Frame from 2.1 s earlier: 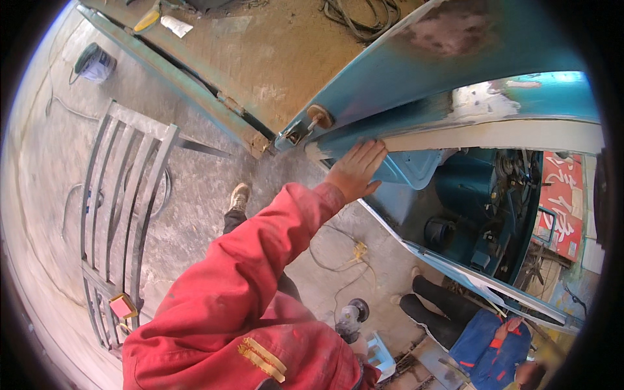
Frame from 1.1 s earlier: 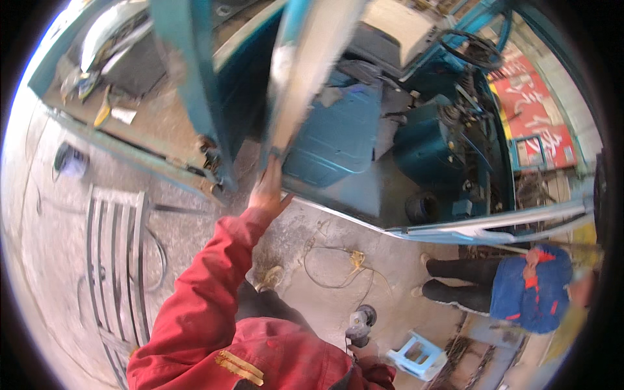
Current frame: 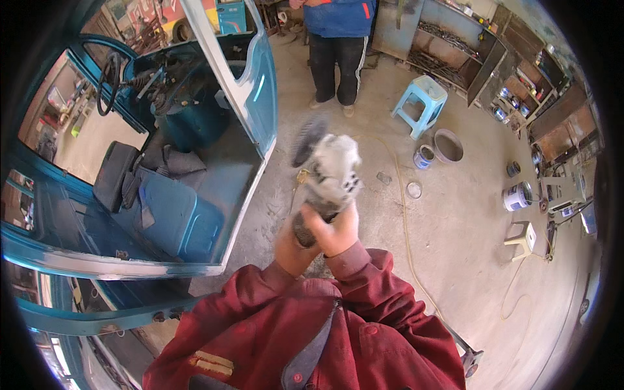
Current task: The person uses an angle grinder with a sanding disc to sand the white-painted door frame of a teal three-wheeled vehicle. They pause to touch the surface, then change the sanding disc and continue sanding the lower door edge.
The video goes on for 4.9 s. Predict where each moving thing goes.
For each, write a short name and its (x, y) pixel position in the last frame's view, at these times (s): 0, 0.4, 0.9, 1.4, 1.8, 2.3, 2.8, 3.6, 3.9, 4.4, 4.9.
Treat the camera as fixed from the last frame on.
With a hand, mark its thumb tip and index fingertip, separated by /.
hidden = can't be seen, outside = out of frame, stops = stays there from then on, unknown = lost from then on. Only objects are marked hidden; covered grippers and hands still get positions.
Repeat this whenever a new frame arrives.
angle grinder: (327, 185) (412, 189) (381, 164) (286, 199) (308, 176) (366, 111) (450, 137) (396, 164) (372, 199) (379, 244) (315, 182)
grey abrasive disc: (308, 142) (409, 145) (356, 136) (238, 193) (268, 179) (323, 62) (416, 64) (342, 146) (316, 212) (326, 283) (226, 159)
small metal lock nut: hidden hidden hidden hidden hidden (323, 62) (416, 64) (342, 146) (315, 213) (326, 285) (224, 157)
black power cord: hidden hidden hidden hidden hidden (348, 235) (365, 299) (433, 303) (401, 310) (389, 289) (385, 274)
left hand: (328, 241)/(309, 215) (400, 237)/(391, 206) (393, 213)/(364, 191) (329, 223)/(298, 222) (354, 197)/(322, 203) (356, 241)/(347, 244) (380, 348)/(378, 346) (435, 384)/(431, 377) (413, 351)/(413, 352) (416, 315)/(419, 315) (440, 335)/(442, 335)
right hand: (308, 208)/(320, 183) (405, 193)/(407, 181) (395, 162)/(390, 132) (297, 198)/(271, 156) (317, 173)/(291, 143) (375, 75)/(334, 73) (468, 96)/(408, 66) (409, 137)/(340, 108) (386, 177)/(303, 155) (387, 221)/(307, 237) (304, 130)/(255, 169)

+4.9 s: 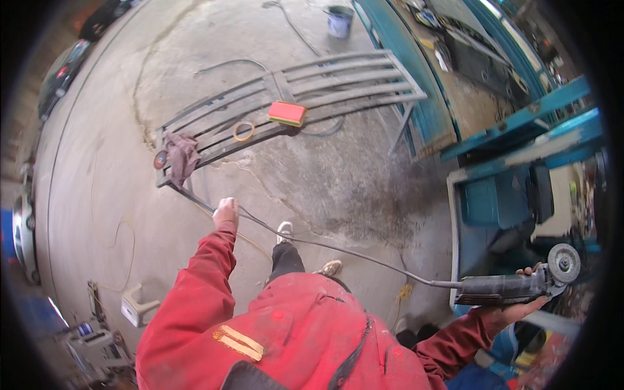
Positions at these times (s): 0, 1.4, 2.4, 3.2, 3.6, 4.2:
angle grinder: (515, 288) (446, 293) outside outside (429, 371) (413, 248)
grey abrasive disc: (564, 263) (503, 265) hidden outside (480, 358) (425, 202)
small metal lock nut: (565, 263) (503, 264) hidden outside (481, 357) hidden
black power cord: (336, 249) (331, 226) (331, 261) (365, 191) (316, 216) hidden
left hand: (235, 202)/(230, 202) (298, 214)/(307, 202) (302, 131)/(291, 142) outside (346, 191)/(364, 187) (397, 252)/(442, 226)
right hand: (546, 298)/(545, 270) (474, 304)/(494, 297) unknown

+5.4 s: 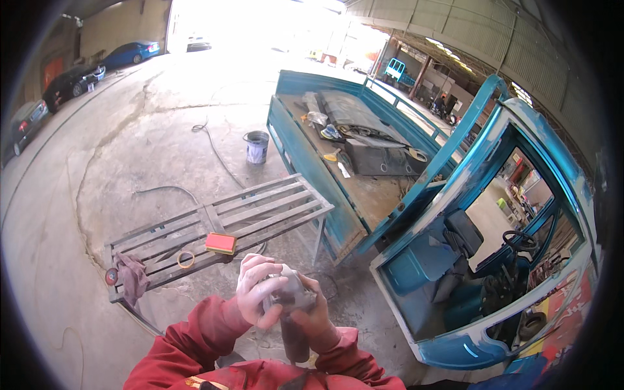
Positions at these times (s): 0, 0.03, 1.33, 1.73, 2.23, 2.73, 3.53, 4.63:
angle grinder: (293, 314) (288, 312) (255, 299) (260, 310) (261, 311) (259, 308) (252, 311) (252, 308)
grey abrasive disc: (276, 285) (271, 282) (241, 276) (243, 285) (242, 287) (240, 284) (228, 289) (227, 287)
small metal lock nut: hidden hidden (237, 272) (237, 279) (236, 281) (235, 278) (224, 283) (227, 282)
left hand: (286, 310)/(286, 280) (278, 304)/(278, 275) (237, 283)/(233, 260) (235, 291)/(231, 277) (233, 290)/(230, 279) (232, 290)/(231, 276) (228, 289)/(218, 277) (228, 288)/(221, 275)
right hand: (296, 315)/(298, 276) (288, 312)/(293, 272) (267, 271)/(242, 284) (264, 276)/(241, 291) (263, 278)/(241, 292) (260, 277)/(239, 289) (251, 280)/(233, 295) (250, 279)/(235, 293)

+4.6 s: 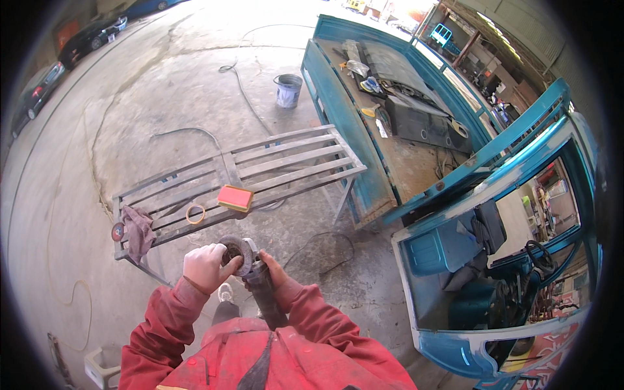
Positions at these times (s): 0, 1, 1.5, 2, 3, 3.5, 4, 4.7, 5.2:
angle grinder: (259, 283) (262, 279) (262, 276) (202, 253) (176, 227) (184, 221) (190, 234) (221, 296) (233, 301)
grey abrasive disc: (235, 255) (238, 253) (234, 246) (162, 223) (114, 209) stops
red-brown sanding disc: (118, 232) (118, 232) (118, 232) (118, 232) (118, 232) (117, 233) (100, 174) (185, 251) (196, 260)
small metal lock nut: (233, 256) (238, 254) (201, 244) (154, 226) hidden hidden hidden hidden hidden
left hand: (234, 263)/(227, 248) (239, 265)/(236, 246) (198, 244)/(207, 240) (163, 226)/(165, 223) (120, 217)/(121, 224) (125, 243)/(123, 248) (116, 204)/(116, 195) (178, 266)/(189, 260) (189, 271)/(200, 264)
right hand: (261, 249)/(243, 264) (265, 245)/(246, 260) (266, 237)/(242, 253) (201, 218)/(186, 236) (181, 204)/(172, 223) (191, 190)/(178, 214) (206, 204)/(179, 226) (240, 263)/(203, 271) (249, 267)/(215, 280)

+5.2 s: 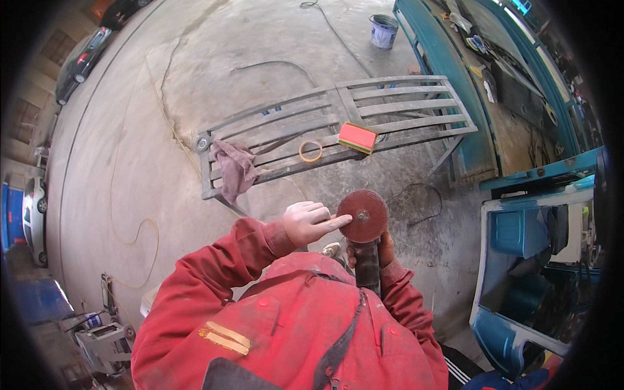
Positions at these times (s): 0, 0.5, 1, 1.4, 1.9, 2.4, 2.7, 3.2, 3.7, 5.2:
angle grinder: (366, 255) (369, 255) (367, 253) (365, 251) (363, 253) (361, 254) (360, 255) (356, 258) (353, 260) (357, 259)
red-brown sanding disc: (362, 216) (372, 217) (371, 209) (365, 208) (363, 212) (361, 216) (359, 218) (346, 221) (339, 226) (353, 223)
small metal lock nut: hidden hidden (362, 212) (359, 211) (359, 213) (359, 216) (352, 219) (318, 188) (338, 224) (347, 221)
left hand: (329, 223)/(350, 217) (333, 224)/(354, 209) (359, 224)/(367, 201) (356, 221)/(367, 196) (361, 225)/(384, 208) (353, 225)/(369, 210) (349, 227)/(359, 214) (321, 203)/(326, 178) (337, 237)/(350, 212) (340, 226)/(361, 216)

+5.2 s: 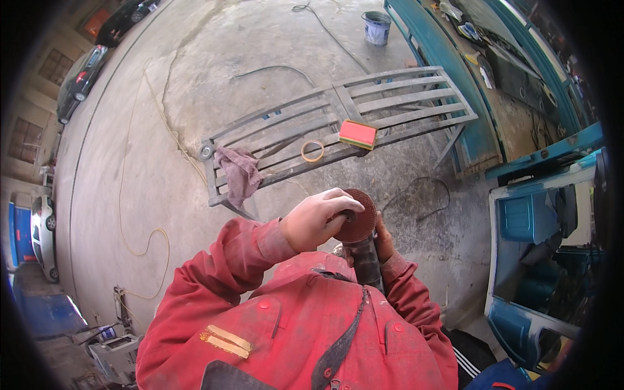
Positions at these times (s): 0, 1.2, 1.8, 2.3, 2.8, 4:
angle grinder: (364, 253) (358, 248) (360, 245) (365, 244) (367, 241) (371, 241)
red-brown sanding disc: (352, 214) (346, 214) (353, 210) (355, 209) (358, 207) (363, 206)
left hand: (342, 220)/(362, 209) (345, 227)/(348, 212) (350, 226)/(357, 215) (359, 222)/(361, 207) (357, 220)/(367, 210) (359, 218)/(368, 204)
right hand: (383, 210)/(342, 230) (373, 212)/(339, 226) (376, 210)/(346, 219) (383, 207)/(345, 223) (384, 205)/(348, 224) (389, 204)/(352, 219)

